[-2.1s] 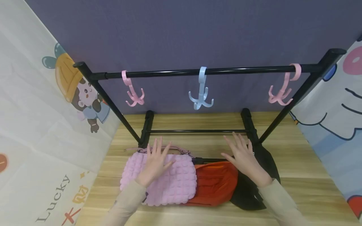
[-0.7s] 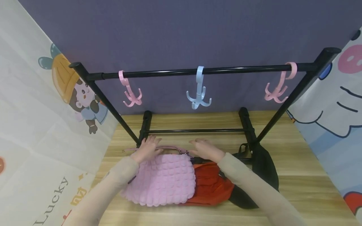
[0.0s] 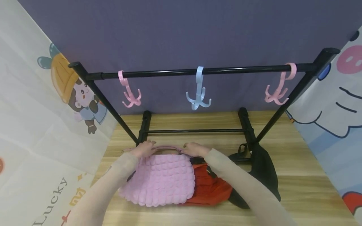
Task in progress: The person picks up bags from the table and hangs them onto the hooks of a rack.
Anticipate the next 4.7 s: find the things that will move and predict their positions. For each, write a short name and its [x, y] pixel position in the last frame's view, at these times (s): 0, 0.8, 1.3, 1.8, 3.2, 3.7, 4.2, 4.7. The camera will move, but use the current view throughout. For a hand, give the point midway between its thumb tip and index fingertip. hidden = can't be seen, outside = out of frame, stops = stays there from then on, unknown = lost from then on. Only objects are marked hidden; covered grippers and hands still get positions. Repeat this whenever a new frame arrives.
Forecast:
pink quilted handbag: [159, 180] [159, 179] [159, 179] [159, 180] [157, 179] [155, 179] [154, 173] [153, 159]
left hand: [157, 147] [153, 150] [153, 147] [150, 149] [139, 147] [135, 145] [130, 142] [125, 132]
right hand: [183, 151] [181, 152] [181, 150] [182, 148] [176, 144] [173, 145] [169, 141] [165, 130]

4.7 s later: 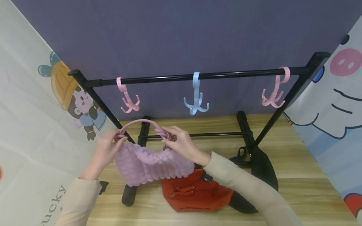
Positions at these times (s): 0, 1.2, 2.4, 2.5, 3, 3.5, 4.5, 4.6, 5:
pink quilted handbag: [152, 164] [146, 151] [148, 153] [148, 153] [148, 152] [149, 151] [148, 146] stops
left hand: [124, 137] [114, 116] [117, 120] [117, 120] [118, 122] [119, 122] [121, 120] stops
right hand: [163, 134] [153, 115] [155, 117] [156, 117] [155, 117] [155, 117] [156, 112] [156, 113] [158, 113]

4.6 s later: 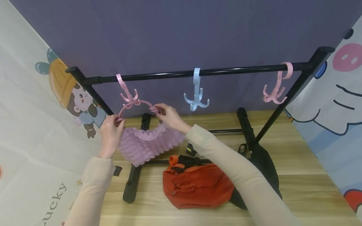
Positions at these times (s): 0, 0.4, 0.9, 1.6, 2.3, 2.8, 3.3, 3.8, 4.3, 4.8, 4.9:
left hand: [122, 118] [123, 117] [126, 117] [158, 134] [179, 149] [189, 162] [192, 170] [192, 172] stops
right hand: [156, 110] [159, 111] [165, 118] [181, 135] [199, 144] [208, 153] [215, 162] [219, 167] stops

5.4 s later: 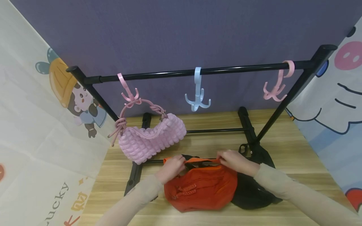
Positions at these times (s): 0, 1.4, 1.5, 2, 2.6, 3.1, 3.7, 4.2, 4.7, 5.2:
orange waist bag: [200, 187] [200, 181] [200, 180] [200, 175] [201, 165] [203, 155] [206, 146] [208, 137] [208, 132] [207, 131]
left hand: [186, 165] [182, 161] [182, 161] [181, 158] [180, 147] [180, 135] [181, 117] [182, 108] [184, 105] [184, 104]
right hand: [222, 162] [222, 161] [221, 160] [221, 156] [224, 145] [226, 132] [229, 113] [231, 99] [229, 88] [226, 85]

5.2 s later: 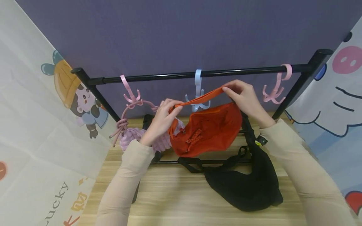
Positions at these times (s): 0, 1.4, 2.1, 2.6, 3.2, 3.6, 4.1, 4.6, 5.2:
orange waist bag: [206, 131] [202, 135] [197, 136] [193, 136] [194, 136] [195, 135] [198, 134] stops
left hand: [184, 105] [182, 109] [178, 110] [175, 112] [176, 115] [178, 116] [179, 117] [179, 116] [198, 135]
right hand: [226, 87] [219, 96] [213, 102] [207, 104] [206, 105] [208, 105] [211, 104] [219, 107] [231, 119]

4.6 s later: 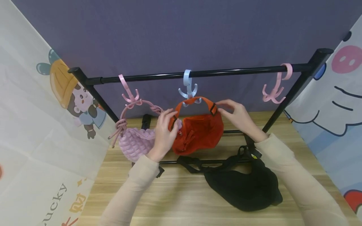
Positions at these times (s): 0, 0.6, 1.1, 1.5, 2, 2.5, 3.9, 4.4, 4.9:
left hand: [179, 116] [198, 135] [211, 149] [218, 157] [224, 165] [225, 169] stops
right hand: [219, 107] [231, 119] [237, 133] [239, 140] [240, 149] [240, 154] [241, 161] [238, 162] [237, 161]

